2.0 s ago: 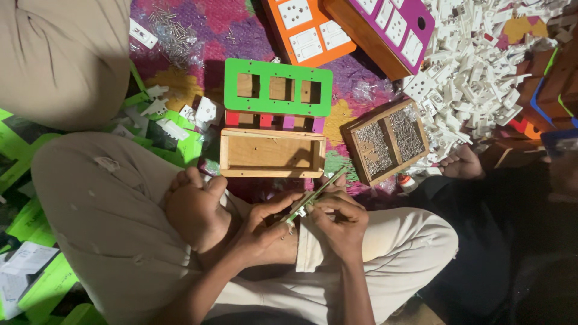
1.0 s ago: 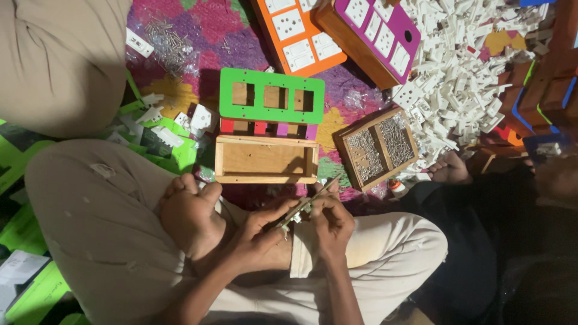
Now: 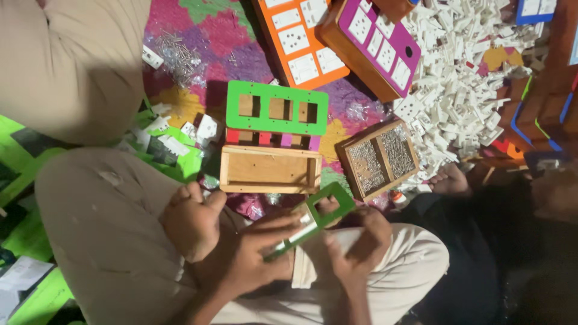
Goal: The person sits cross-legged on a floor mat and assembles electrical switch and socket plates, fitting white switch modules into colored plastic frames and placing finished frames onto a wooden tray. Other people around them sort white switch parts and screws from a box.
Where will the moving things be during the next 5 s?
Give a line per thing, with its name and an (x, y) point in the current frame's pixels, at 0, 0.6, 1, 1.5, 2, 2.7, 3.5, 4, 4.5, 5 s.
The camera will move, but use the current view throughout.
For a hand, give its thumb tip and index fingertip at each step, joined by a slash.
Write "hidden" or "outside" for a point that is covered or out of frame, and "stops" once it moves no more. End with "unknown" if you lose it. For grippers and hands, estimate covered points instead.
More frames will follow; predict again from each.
green switch plate with white modules: (309, 223) (305, 264) (312, 292) (318, 313) (309, 235) (322, 230) (302, 221) (278, 243) (261, 243) (271, 231)
white five-pin socket module: (407, 107) (407, 107) (407, 107) (407, 107) (407, 107) (407, 107) (407, 107) (407, 107) (408, 112) (315, 230)
left hand: (290, 255)/(298, 226) (301, 309)/(305, 294) (319, 316)/(331, 315) (327, 323)/outside (286, 275)/(304, 225) (291, 276)/(311, 233) (291, 266)/(304, 227) (278, 258)/(299, 246) (276, 258)/(295, 217) (290, 252)/(300, 210)
right hand: (325, 233)/(347, 219) (330, 287)/(331, 286) (357, 322)/(351, 318) outside/(369, 315) (322, 249)/(352, 211) (329, 230)/(328, 213) (317, 224)/(309, 210) (400, 132)/(402, 130) (403, 110)/(404, 115) (309, 234)/(310, 233)

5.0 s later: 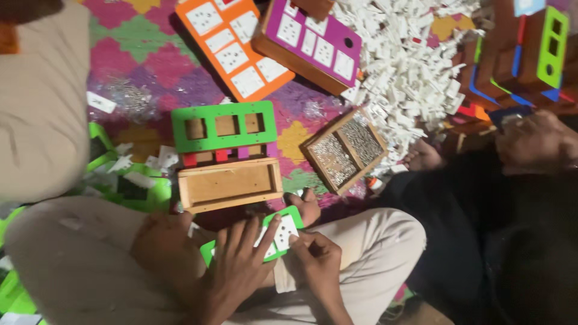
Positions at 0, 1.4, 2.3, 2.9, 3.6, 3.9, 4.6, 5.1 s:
green switch plate with white modules: (253, 242) (262, 253) (264, 255) (264, 251) (258, 237) (261, 240) stops
white five-pin socket module: (285, 232) (289, 249) (290, 250) (293, 246) (258, 208) (262, 212) stops
left hand: (276, 258)/(275, 215) (284, 265)/(277, 236) (285, 265)/(280, 237) (288, 273)/(289, 231) (238, 212)/(277, 211) (242, 215)/(276, 216) (245, 217)/(281, 222) (248, 217)/(278, 216)
right hand: (292, 237)/(292, 236) (347, 182)/(348, 180) (294, 242)/(297, 240) (337, 171)/(340, 168) (329, 179)/(326, 179) (288, 212)/(285, 217) (289, 211)/(285, 219) (287, 210)/(285, 214)

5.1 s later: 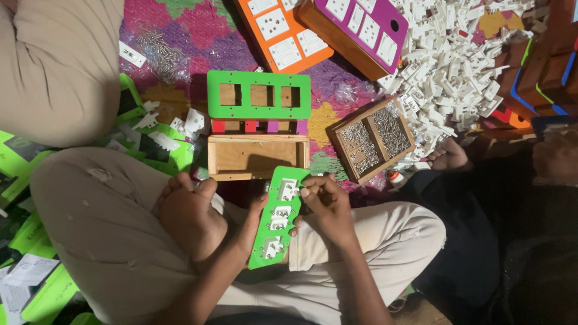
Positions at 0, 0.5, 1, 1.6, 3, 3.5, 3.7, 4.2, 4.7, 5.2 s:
white five-pin socket module: (287, 190) (283, 185) (282, 186) (281, 186) (297, 198) (299, 201) (295, 199) (294, 201) stops
left hand: (266, 193)/(294, 196) (258, 187)/(294, 191) (256, 185)/(294, 189) (254, 186)/(295, 187) (277, 209)/(300, 205) (280, 228)/(300, 205) (276, 227)/(299, 200) (274, 229)/(298, 200) (271, 228)/(297, 214) (271, 226)/(297, 211)
right hand: (305, 192)/(303, 195) (303, 198)/(303, 190) (316, 201)/(314, 179) (324, 206)/(299, 200) (313, 201)/(313, 193) (312, 205)/(313, 196) (311, 205)/(311, 195) (310, 207)/(311, 197) (306, 206)/(308, 197) (305, 205)/(305, 198)

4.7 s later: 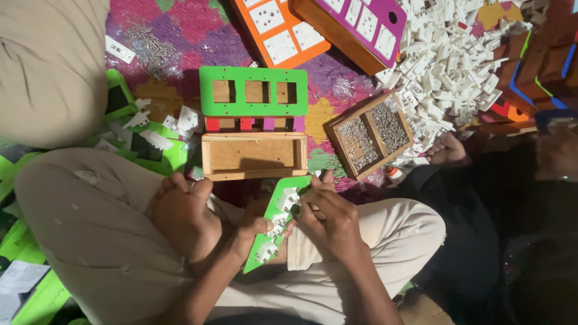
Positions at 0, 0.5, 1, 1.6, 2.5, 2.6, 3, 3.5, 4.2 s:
green switch plate with white modules: (276, 224) (275, 223) (276, 224) (294, 246) (261, 291) (256, 294) (260, 269) (265, 272) (268, 268)
white five-pin socket module: (288, 200) (287, 198) (288, 198) hidden hidden hidden (270, 250) (273, 243) (278, 236)
left hand: (268, 227)/(295, 211) (268, 224)/(295, 208) (270, 222)/(295, 206) (283, 275)/(301, 236) (272, 296)/(271, 267) (272, 287)/(271, 256) (277, 284)/(281, 254) (260, 274)/(290, 262) (251, 267)/(292, 255)
right hand: (304, 204)/(305, 195) (302, 203)/(303, 196) (304, 201)/(303, 197) (317, 229)/(308, 242) (325, 308)/(324, 298) (321, 297)/(321, 289) (298, 256)/(294, 260) (294, 246)/(296, 236) (296, 243)/(302, 233)

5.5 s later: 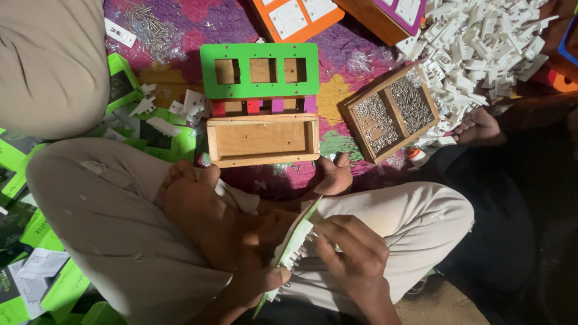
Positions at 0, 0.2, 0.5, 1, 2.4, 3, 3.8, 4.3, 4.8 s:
green switch plate with white modules: (289, 253) (288, 254) (283, 255) (277, 253) (257, 243) (287, 214) (293, 214) stops
white five-pin socket module: (302, 231) (301, 232) (296, 231) (286, 218) (261, 205) (318, 206) (322, 205) (323, 207) (326, 207)
left hand: (284, 275)/(303, 233) (281, 280)/(304, 233) (280, 267)/(294, 224) (245, 247)/(257, 196) (266, 241)/(266, 191) (308, 233)/(311, 192) (317, 225)/(313, 191) (320, 230)/(317, 195) (316, 240)/(330, 214)
right hand: (318, 232)/(320, 219) (317, 234)/(319, 219) (314, 233)/(316, 220) (301, 253)/(313, 222) (308, 241)/(274, 196) (389, 99)/(392, 90) (388, 145)/(390, 144) (328, 223)/(329, 212) (374, 146)/(374, 136)

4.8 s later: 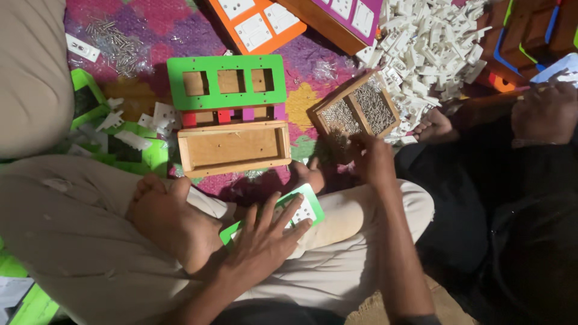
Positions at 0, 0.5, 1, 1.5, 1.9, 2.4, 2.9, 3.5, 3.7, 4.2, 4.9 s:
green switch plate with white modules: (272, 221) (267, 209) (269, 212) (273, 212) (275, 215) (280, 217) (284, 217) (285, 221) (285, 219) (281, 216) (287, 212)
white five-pin socket module: (302, 210) (279, 174) (285, 187) (290, 188) hidden hidden hidden (301, 192) (299, 190) (295, 185) hidden
left hand: (293, 243)/(305, 217) (268, 203)/(275, 172) (270, 202)/(279, 181) (278, 202)/(284, 185) (282, 204)/(285, 184) (286, 206)/(287, 184) (292, 208)/(294, 187) (294, 209)/(295, 186) (293, 209)/(294, 189) (286, 207)/(288, 187) (297, 214)/(295, 188)
right hand: (343, 149)/(343, 139) (344, 135)/(346, 134) (298, 186)/(296, 182) (290, 187)/(290, 180) (294, 180)/(295, 177) (299, 191)/(297, 181) (303, 192)/(303, 182) (313, 183)/(311, 177) (311, 184)/(308, 178) (297, 188)/(299, 176) (309, 176)/(311, 172)

